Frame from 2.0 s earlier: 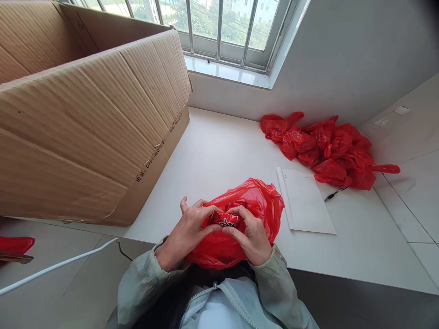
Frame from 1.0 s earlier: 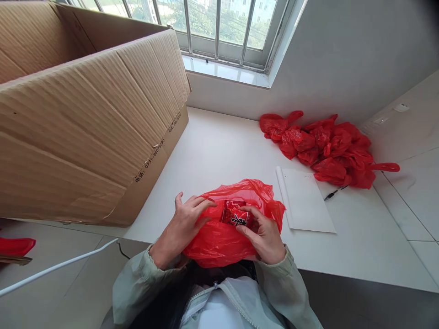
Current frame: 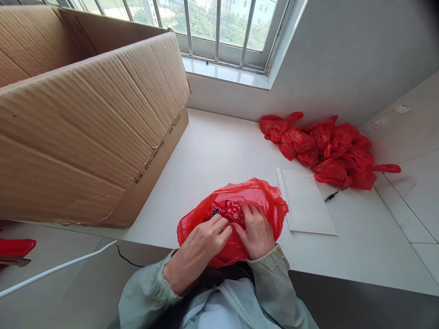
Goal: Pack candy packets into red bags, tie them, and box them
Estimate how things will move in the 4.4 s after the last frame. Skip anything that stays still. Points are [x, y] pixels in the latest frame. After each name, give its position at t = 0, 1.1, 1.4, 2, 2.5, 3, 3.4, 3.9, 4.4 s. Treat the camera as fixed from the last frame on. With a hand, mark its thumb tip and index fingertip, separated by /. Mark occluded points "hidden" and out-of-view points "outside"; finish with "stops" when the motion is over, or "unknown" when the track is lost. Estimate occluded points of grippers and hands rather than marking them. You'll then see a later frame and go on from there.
red candy packet with black lettering: [215, 212] [209, 209] [208, 209] [206, 209] [206, 211] [206, 211] [206, 211] [206, 211] [201, 206]
dark red candy packet with round emblem: hidden hidden hidden hidden hidden [224, 209] [226, 218] [221, 221] hidden
red floral candy packet: [234, 212] [228, 209] hidden hidden hidden hidden [215, 218] [215, 218] hidden
small red candy with gold print: hidden hidden hidden [246, 220] [246, 220] [247, 214] [236, 222] [236, 222] hidden
left hand: [223, 232]/[230, 236] [221, 230]/[231, 224] [219, 226]/[228, 216] [230, 223]/[238, 217] [238, 224]/[242, 222] [238, 226]/[246, 221] [190, 226]/[189, 206] [191, 229]/[189, 213] [182, 219]/[182, 207]
right hand: [239, 221]/[236, 205] [239, 214]/[229, 203] [239, 210]/[237, 201] [250, 228]/[244, 223] [253, 229]/[251, 234] [253, 218]/[247, 210] [254, 213]/[250, 208] [236, 204]/[230, 203] [210, 227]/[197, 210]

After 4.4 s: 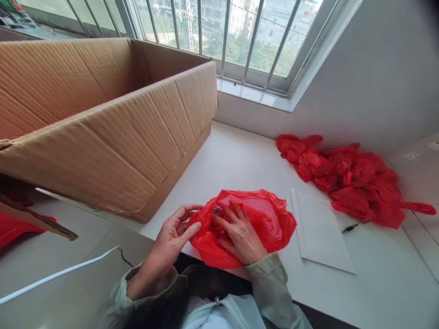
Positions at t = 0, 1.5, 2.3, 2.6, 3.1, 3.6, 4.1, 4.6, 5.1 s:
red plastic bag: [241, 227] [233, 235] [241, 225] [241, 223] [236, 224] stops
red candy packet with black lettering: [217, 211] [230, 219] [232, 216] [232, 217] [222, 220] [215, 218] stops
dark red candy packet with round emblem: hidden [237, 230] hidden hidden hidden hidden [236, 231] [222, 220] [222, 220]
red floral candy packet: hidden hidden hidden hidden hidden [239, 229] [238, 227] [238, 225] [231, 225]
left hand: [202, 220]/[201, 209] [195, 234]/[195, 224] [224, 294]/[202, 204] [230, 253]/[192, 195] [207, 223]/[198, 195] [204, 223]/[192, 193] [204, 226]/[200, 200] stops

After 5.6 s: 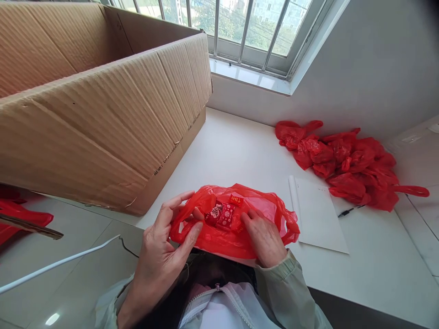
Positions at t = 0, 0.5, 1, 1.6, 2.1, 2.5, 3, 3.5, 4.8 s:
red plastic bag: [232, 221] [229, 219] [229, 220] [245, 205] [242, 211] [222, 201] [238, 197] [243, 205] [255, 210]
red candy packet with black lettering: [210, 210] [210, 210] [210, 210] [222, 221] [220, 217] [202, 212] hidden hidden hidden
dark red candy packet with round emblem: [215, 212] [215, 212] [215, 212] [231, 227] [234, 222] [215, 213] hidden hidden hidden
red floral candy packet: [227, 215] [227, 215] [227, 215] [236, 220] [238, 214] [225, 207] hidden hidden hidden
small red candy with gold print: [236, 199] [236, 199] [236, 199] [240, 209] [229, 198] [224, 194] hidden hidden hidden
small red candy with gold print: [241, 226] [240, 222] [238, 217] [248, 221] [250, 209] [235, 205] hidden hidden hidden
left hand: [200, 222]/[191, 195] [198, 221]/[189, 194] [196, 221]/[182, 190] [202, 167]/[191, 135] [187, 217]/[159, 159] unknown
right hand: [250, 224]/[243, 223] [240, 210]/[231, 200] [266, 220]/[249, 208] [312, 188]/[307, 169] [333, 222]/[346, 179] [260, 222]/[271, 177] [272, 193]/[275, 194] [263, 220]/[261, 194] [281, 180]/[275, 195]

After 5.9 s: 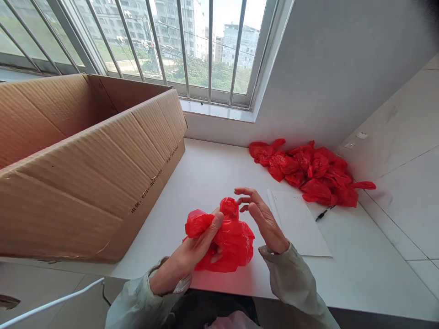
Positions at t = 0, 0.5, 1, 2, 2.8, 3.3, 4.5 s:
red plastic bag: [225, 242] [220, 246] [220, 244] [221, 247] [217, 242] [220, 239] [214, 241]
left hand: [224, 219]/[236, 234] [223, 212]/[232, 232] [236, 243]/[228, 234] [213, 245]/[231, 240] [172, 245]/[174, 267] [180, 248]/[191, 249] [201, 241]/[206, 219]
right hand: [246, 207]/[234, 194] [239, 225]/[243, 222] [233, 251]/[233, 205] [227, 214]/[225, 219] [251, 209]/[250, 213] [254, 207]/[255, 205] [223, 224]/[217, 218]

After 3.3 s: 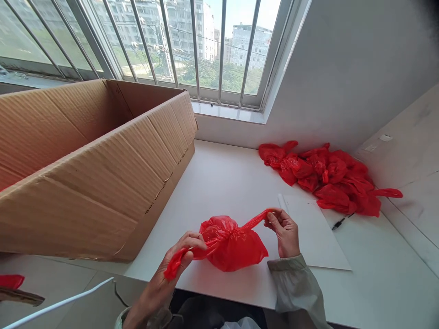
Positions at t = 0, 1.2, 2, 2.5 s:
left hand: [193, 253]/[203, 254] [213, 246]/[217, 223] [216, 241]/[216, 246] [197, 247]/[199, 240]
right hand: [267, 213]/[267, 211] [235, 230]/[229, 223] [239, 238]/[238, 233] [262, 238]/[259, 230]

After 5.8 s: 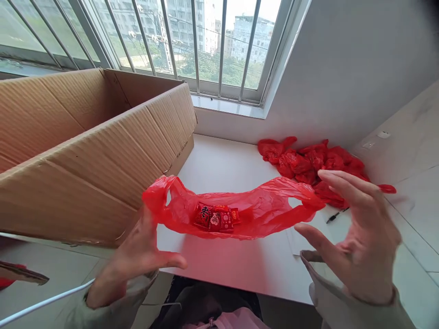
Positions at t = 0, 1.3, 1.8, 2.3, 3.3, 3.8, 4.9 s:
red plastic bag: [230, 214] [230, 233] [252, 225] [235, 235] [235, 248] [232, 244] [226, 246]
right hand: [298, 220]/[325, 177] [231, 238]/[218, 223] [207, 250]/[204, 248] [258, 204]/[251, 206] [244, 225]/[234, 212] [241, 228]/[250, 238] [243, 214]/[240, 226]

